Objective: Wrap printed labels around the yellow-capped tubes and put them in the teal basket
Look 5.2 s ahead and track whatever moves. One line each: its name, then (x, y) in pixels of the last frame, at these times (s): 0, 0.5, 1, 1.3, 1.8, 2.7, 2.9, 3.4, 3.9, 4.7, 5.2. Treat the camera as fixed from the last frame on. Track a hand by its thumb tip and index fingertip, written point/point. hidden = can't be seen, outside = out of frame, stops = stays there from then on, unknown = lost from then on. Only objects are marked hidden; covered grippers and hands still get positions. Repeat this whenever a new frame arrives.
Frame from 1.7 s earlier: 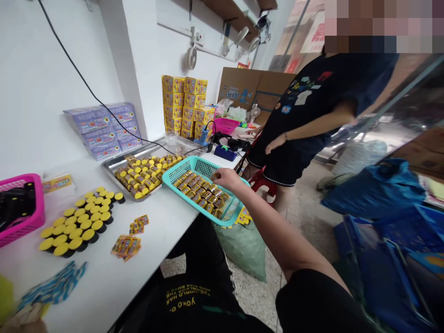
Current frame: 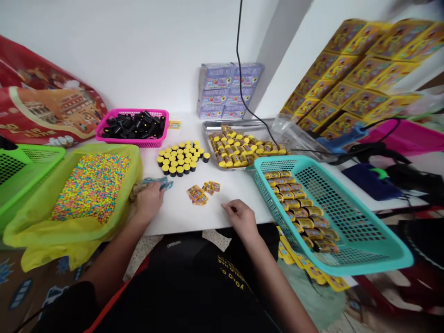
black tube with yellow cap: hidden hidden hidden hidden hidden (198, 167) (199, 179) (202, 179) (202, 178) (201, 180) (206, 181)
printed yellow label sleeve: hidden (197, 190) (200, 186) (198, 187) (190, 183) (191, 182) (192, 185) (193, 185) stops
left hand: (164, 188)/(161, 187) (196, 189)/(190, 189) (200, 187)/(198, 190) (198, 182)/(196, 189) (194, 179)/(193, 185) (194, 183)/(190, 184) (196, 185)/(193, 185) (195, 184)/(193, 182) (193, 182)/(192, 179) stops
right hand: (223, 202)/(227, 210) (203, 191)/(208, 194) (201, 189)/(205, 195) (200, 188)/(208, 196) (198, 172)/(200, 167) (197, 165)/(202, 162) (199, 173)/(203, 172) (202, 174)/(205, 174) (203, 174)/(207, 173) (201, 176)/(206, 174) (208, 176)/(208, 175)

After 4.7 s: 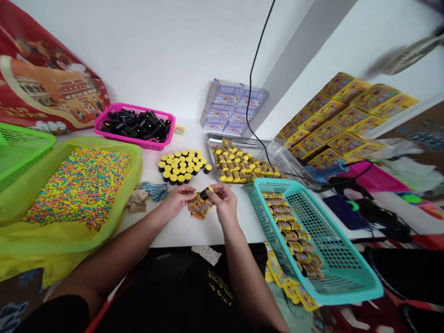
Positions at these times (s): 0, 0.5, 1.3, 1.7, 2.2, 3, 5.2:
black tube with yellow cap: (206, 194) (210, 196) (205, 202) (205, 204) (206, 204) (213, 199) (199, 200)
printed yellow label sleeve: (197, 199) (198, 200) (196, 199) (195, 200) (200, 203) (198, 199) (195, 209)
left hand: (197, 195)/(194, 191) (197, 196)/(194, 191) (195, 194)/(191, 189) (194, 193)/(190, 189) (201, 197)/(198, 196) (196, 195)/(191, 192) (197, 199)/(198, 202)
right hand: (207, 190)/(212, 188) (214, 190)/(212, 189) (196, 200)/(200, 203) (199, 199)/(199, 201) (206, 201)/(203, 203) (211, 193)/(212, 188) (196, 196)/(202, 192)

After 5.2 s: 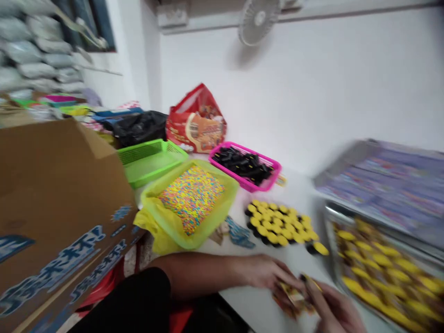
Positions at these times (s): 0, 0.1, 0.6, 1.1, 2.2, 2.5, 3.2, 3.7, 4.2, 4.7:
black tube with yellow cap: (305, 287) (304, 288) (308, 289) (305, 285) (298, 269) (298, 273) (299, 276) (306, 279) (299, 273) (303, 279)
printed yellow label sleeve: (294, 293) (292, 286) (299, 288) (297, 285) (298, 267) (299, 269) (300, 273) (306, 275) (300, 271) (304, 276)
left hand: (305, 284)/(300, 287) (304, 280)/(298, 279) (310, 283)/(299, 283) (308, 276)/(297, 276) (298, 263)/(299, 267) (301, 267)/(300, 274) (307, 271)/(302, 278) (307, 277)/(308, 277) (301, 264)/(299, 271) (306, 277)/(302, 283)
right hand: (305, 279)/(312, 278) (310, 282)/(308, 282) (316, 287)/(317, 289) (302, 284)/(307, 279) (296, 284)/(300, 271) (298, 286)/(304, 271) (298, 288)/(299, 274) (306, 292)/(317, 282) (300, 287)/(302, 276) (306, 294)/(302, 281)

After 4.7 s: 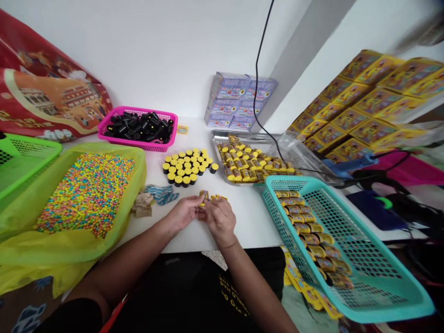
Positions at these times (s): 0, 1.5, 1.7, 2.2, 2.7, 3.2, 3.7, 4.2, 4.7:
black tube with yellow cap: (203, 199) (203, 199) (203, 199) (207, 199) (241, 210) (358, 243) hidden hidden hidden
printed yellow label sleeve: (203, 197) (203, 197) (203, 196) (207, 197) (241, 210) (358, 243) hidden hidden hidden
left hand: (204, 196)/(205, 201) (204, 196)/(204, 199) (203, 194)/(205, 195) (205, 197)/(207, 196) (211, 199)/(208, 192) (210, 200)/(204, 198) (202, 199)/(198, 199) (174, 193)/(168, 188) (202, 202)/(199, 202)
right hand: (207, 207)/(202, 201) (210, 207)/(205, 204) (208, 205)/(206, 197) (210, 206)/(209, 197) (237, 216)/(239, 206) (360, 243)/(369, 241) (325, 199)/(332, 198) (247, 233)/(249, 235) (223, 200)/(227, 199)

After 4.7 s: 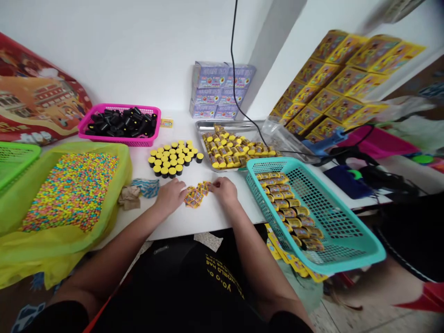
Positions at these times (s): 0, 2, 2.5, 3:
black tube with yellow cap: hidden (202, 178) (211, 192) (206, 196)
left hand: (188, 191)/(186, 191) (201, 189)/(192, 191) (201, 190)/(195, 193) (199, 188)/(197, 190)
right hand: (210, 188)/(213, 187) (198, 172)/(205, 174) (207, 186)/(207, 179) (200, 191)/(206, 189)

